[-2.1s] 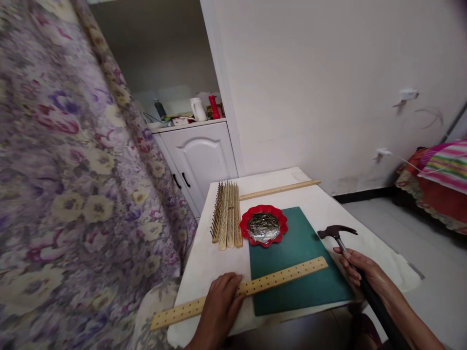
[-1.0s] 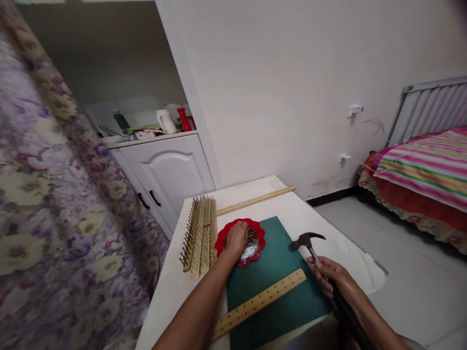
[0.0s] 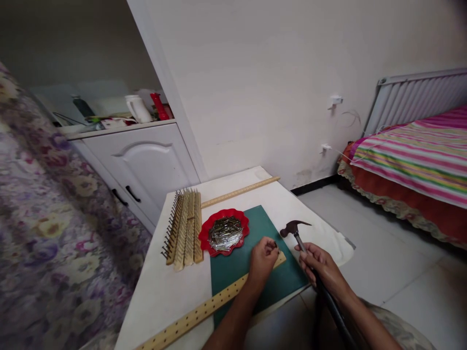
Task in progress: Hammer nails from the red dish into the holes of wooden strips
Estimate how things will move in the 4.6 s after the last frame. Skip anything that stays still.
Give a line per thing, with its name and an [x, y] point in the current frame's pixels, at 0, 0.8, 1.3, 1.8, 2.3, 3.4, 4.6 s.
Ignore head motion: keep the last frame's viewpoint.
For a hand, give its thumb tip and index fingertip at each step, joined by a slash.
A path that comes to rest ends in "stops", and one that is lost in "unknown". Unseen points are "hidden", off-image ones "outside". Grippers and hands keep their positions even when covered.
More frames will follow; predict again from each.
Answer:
long wooden strip with holes: [215, 302] [215, 302] [215, 302] [215, 302] [213, 305] [214, 289] [214, 289]
metal nail: [276, 248] [275, 247] [275, 250] [274, 251] [269, 240] stops
left hand: [278, 250]/[277, 249] [277, 253]/[279, 253] [276, 254]/[279, 255] [277, 254]/[280, 252] [261, 276]/[265, 266] unknown
right hand: [299, 251]/[296, 249] [297, 259]/[292, 257] [301, 267]/[292, 259] [302, 261]/[295, 253] [305, 250]/[298, 247] [297, 248]/[293, 254] [290, 254]/[290, 251]

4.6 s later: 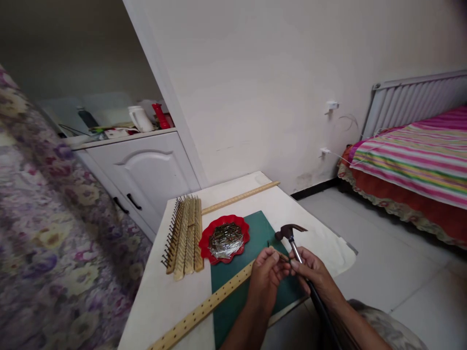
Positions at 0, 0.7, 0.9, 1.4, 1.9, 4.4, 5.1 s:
metal nail: [282, 256] [267, 261] [265, 250] [267, 250] [271, 248] [280, 250] [280, 250]
left hand: [279, 253]/[278, 257] [275, 263]/[277, 263] [269, 250]/[270, 252] stops

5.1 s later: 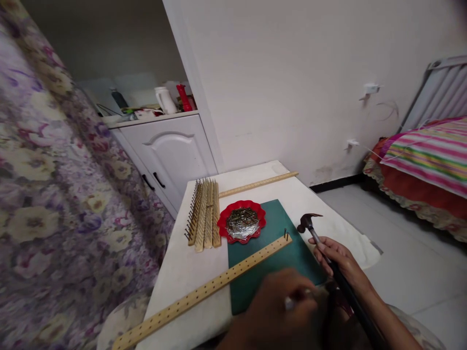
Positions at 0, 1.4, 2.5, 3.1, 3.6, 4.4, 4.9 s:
claw hammer with black handle: [329, 260] [333, 254] [338, 256] [339, 256] [337, 255] [321, 262] [331, 256]
metal nail: hidden hidden [284, 240] [289, 238] [287, 233] [292, 236] [291, 237]
right hand: [317, 243]/[311, 241] [324, 239]/[317, 235] [327, 240]/[322, 239] [329, 240]/[323, 240] [328, 242]/[320, 239] [309, 247]/[303, 247] [322, 242]/[314, 239]

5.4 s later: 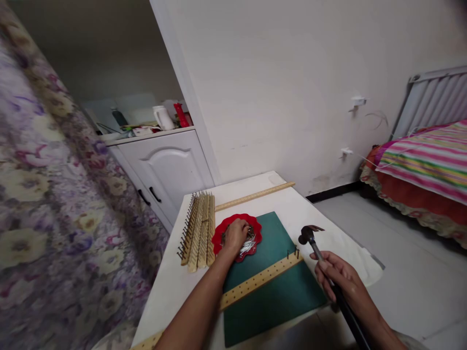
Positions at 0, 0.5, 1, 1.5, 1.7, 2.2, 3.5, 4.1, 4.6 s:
claw hammer with black handle: [329, 275] [328, 276] [329, 277] [335, 282] [344, 284] [343, 285] [324, 290] [332, 280] [329, 278]
metal nail: hidden hidden hidden hidden [271, 251] [287, 258] [292, 258] stops
left hand: [247, 227]/[249, 229] [251, 227]/[250, 232] [254, 227]/[252, 231] [252, 229]/[251, 232] [273, 249]/[273, 251] [291, 258]/[291, 262] [289, 258]/[291, 264] [252, 240]/[256, 242] [255, 235]/[254, 240]
right hand: [319, 259]/[312, 256] [318, 261]/[311, 258] [319, 261]/[312, 258] [325, 264]/[316, 260] [332, 264]/[324, 260] [330, 264]/[323, 262] [311, 274]/[306, 274] [322, 264]/[314, 261] [319, 264]/[312, 261]

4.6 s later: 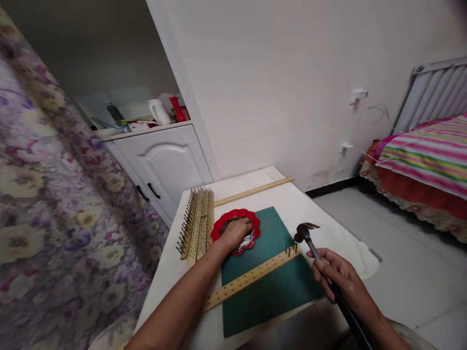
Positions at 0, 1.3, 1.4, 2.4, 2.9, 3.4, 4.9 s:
claw hammer with black handle: [326, 272] [322, 280] [317, 280] [318, 274] [315, 274] [316, 275] [322, 277]
left hand: [253, 230]/[252, 235] [279, 253]/[281, 254] [279, 253]/[281, 255] [259, 240]/[264, 241] [250, 226]/[250, 233] [248, 232]/[251, 234] [278, 259]/[280, 262]
right hand: [317, 258]/[310, 256] [312, 266]/[305, 262] [307, 268]/[300, 265] [308, 260]/[301, 259] [306, 262]/[300, 260] [307, 261]/[301, 261] [313, 263]/[306, 261]

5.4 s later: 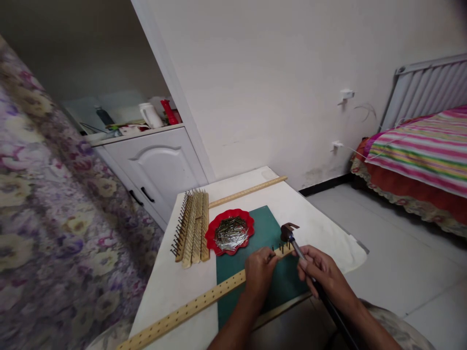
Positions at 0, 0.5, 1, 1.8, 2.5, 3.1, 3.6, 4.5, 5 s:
claw hammer with black handle: [308, 270] [305, 281] [304, 280] [311, 272] [305, 274] [309, 268] stops
left hand: [276, 256]/[277, 260] [277, 254]/[276, 260] [277, 254]/[275, 259] [276, 255]/[277, 259] [271, 263]/[271, 259] [254, 259]/[257, 256] [246, 224]/[244, 228] [263, 248]/[263, 249] [264, 249]/[266, 251]
right hand: [299, 257]/[293, 256] [295, 270]/[292, 273] [293, 269]/[290, 272] [300, 261]/[296, 260] [295, 265]/[292, 265] [300, 258]/[295, 258] stops

